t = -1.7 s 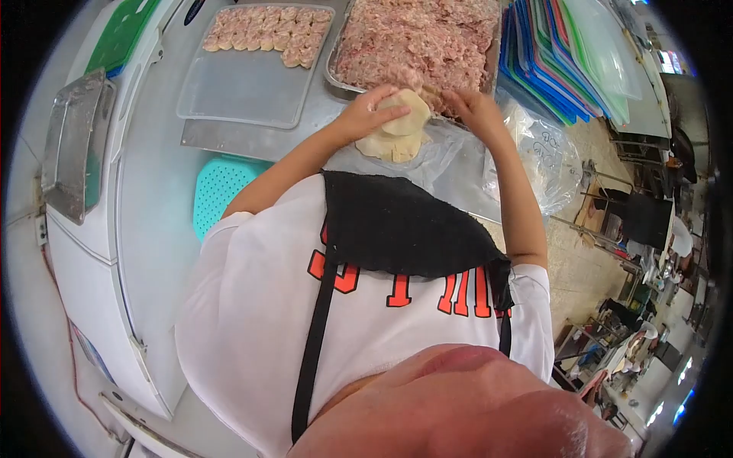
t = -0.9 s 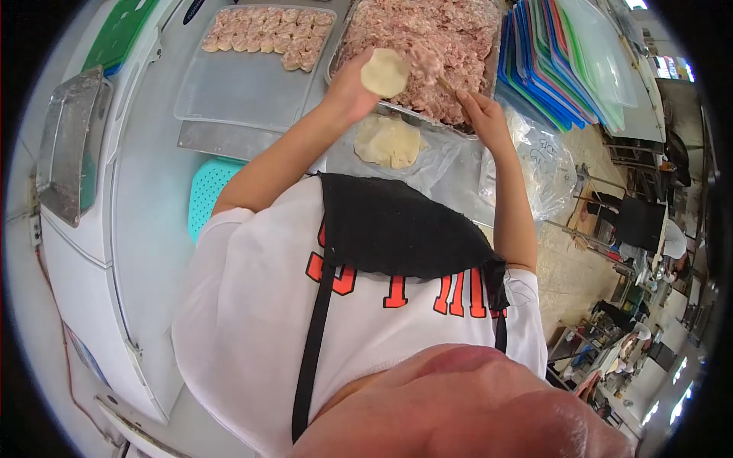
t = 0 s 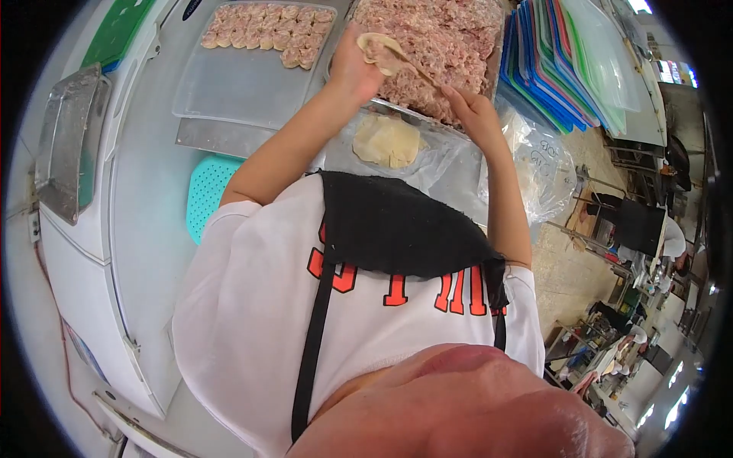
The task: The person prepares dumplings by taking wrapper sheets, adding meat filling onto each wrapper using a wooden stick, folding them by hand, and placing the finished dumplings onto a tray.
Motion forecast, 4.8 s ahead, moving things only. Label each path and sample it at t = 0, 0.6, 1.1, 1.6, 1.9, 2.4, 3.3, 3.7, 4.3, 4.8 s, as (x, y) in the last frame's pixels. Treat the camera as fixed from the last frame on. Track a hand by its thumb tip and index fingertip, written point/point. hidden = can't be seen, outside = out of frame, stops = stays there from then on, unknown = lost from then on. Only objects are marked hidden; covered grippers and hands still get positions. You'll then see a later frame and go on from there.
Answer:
meat-coated spreading stick: (417, 70) (421, 57) (427, 111) (429, 78) (425, 76) (434, 74) (443, 63) (441, 100) (453, 83) (472, 71)
round dumpling wrapper: (380, 53) (382, 44) (348, 15) (400, 53) (395, 58) (392, 55) (393, 58) (277, 36) (276, 50) (276, 54)
left hand: (344, 25)/(381, 29) (344, 6)/(385, 21) (358, 31)/(359, 3) (409, 82)/(416, 60) (405, 82)/(414, 63) (404, 81)/(401, 58) (404, 82)/(407, 45) (288, 53)/(277, 34) (284, 58)/(269, 28) (383, 123)/(383, 115)
right hand: (447, 91)/(441, 94) (453, 85)/(454, 68) (438, 111)/(454, 119) (450, 100)/(449, 88) (459, 104)/(454, 91) (454, 96)/(455, 86) (475, 95)/(474, 78) (455, 104)/(443, 108) (452, 104)/(444, 102) (484, 76)/(491, 80)

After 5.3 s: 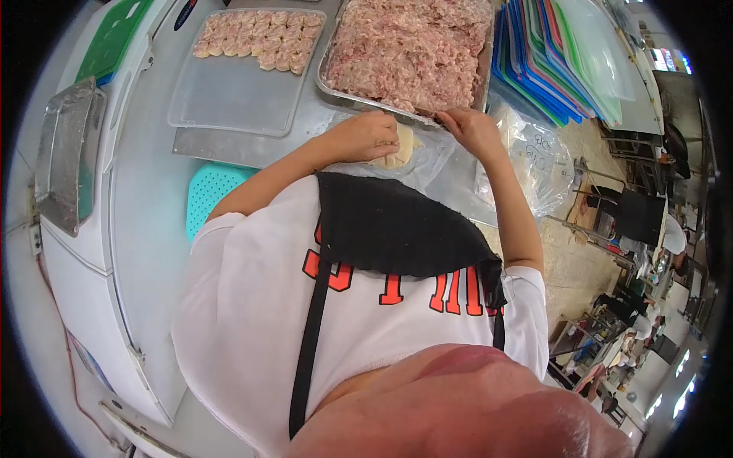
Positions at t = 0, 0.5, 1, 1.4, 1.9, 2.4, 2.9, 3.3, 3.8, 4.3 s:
meat-coated spreading stick: (428, 112) (455, 84) (439, 109) (398, 107) (440, 101) (436, 104) (432, 106) (441, 90) (454, 108) (455, 98)
round dumpling wrapper: hidden hidden (395, 149) (366, 117) (366, 113) (405, 147) (422, 110) (423, 104) (418, 92) (412, 75)
round dumpling wrapper: hidden hidden hidden hidden hidden hidden (401, 131) (407, 120) (430, 134) (426, 144)
left hand: (391, 154)/(391, 146) (395, 159)/(401, 146) (399, 145)/(399, 137) (359, 100)/(367, 102) (361, 110)/(362, 104) (406, 142)/(404, 132) (408, 95)/(418, 99) (412, 93)/(409, 90) (419, 79)/(422, 58) (415, 69)/(412, 64)
right hand: (442, 116)/(447, 115) (461, 92)/(470, 96) (448, 112)/(458, 112) (415, 108)/(426, 113) (448, 104)/(466, 105) (463, 105)/(477, 108) (446, 109)/(442, 117) (432, 125)/(426, 122) (456, 133)/(458, 138) (451, 127)/(442, 108)

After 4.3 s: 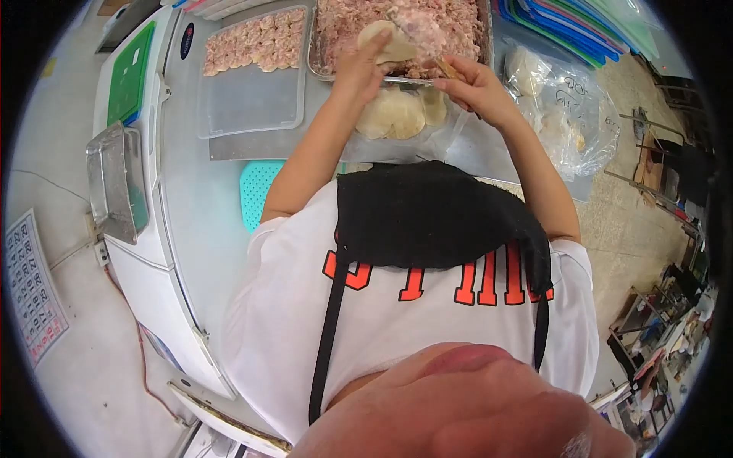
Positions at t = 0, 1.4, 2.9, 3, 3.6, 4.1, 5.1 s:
meat-coated spreading stick: (433, 52) (419, 39) (456, 21) (462, 32) (447, 38) (451, 59) (364, 49)
round dumpling wrapper: (387, 41) (420, 42) (391, 11) (398, 16) (388, 34) (405, 45) (242, 59)
left hand: (386, 35)/(386, 29) (397, 26)/(416, 20) (389, 10)/outside (418, 33)/outside (411, 48)/(395, 37) (424, 64)/(419, 25) (251, 71)/(242, 62)
right hand: (435, 84)/(425, 66) (428, 74)/(419, 61) (492, 45)/(484, 36) (496, 49)/(487, 44) (483, 60)/(477, 47) (495, 79)/(483, 65) (391, 68)/(396, 55)

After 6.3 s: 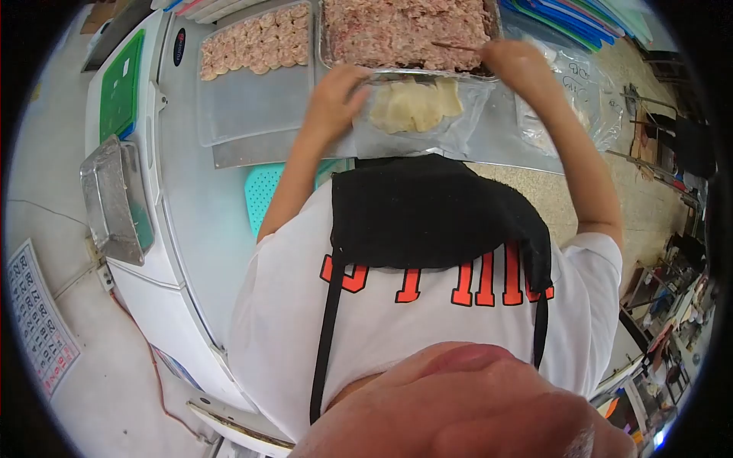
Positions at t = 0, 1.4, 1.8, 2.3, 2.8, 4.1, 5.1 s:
meat-coated spreading stick: (458, 47) (451, 66) (443, 40) (454, 27) (426, 33) (466, 22) (465, 22)
round dumpling wrapper: hidden (387, 96) (430, 74) (392, 33) (388, 25) (394, 22) (401, 19)
left hand: (368, 90)/(366, 75) (390, 83)/(381, 73) (431, 64)/(427, 60) (383, 18)/(382, 7) (322, 9)/outside (419, 36)/(398, 24) (429, 44)/(402, 0)
right hand: (480, 54)/(498, 58) (466, 66)/(466, 63) (446, 65)/(448, 66) (465, 34)/(452, 37) (468, 55)/(465, 44) (501, 40)/(492, 24) (516, 41)/(508, 25)

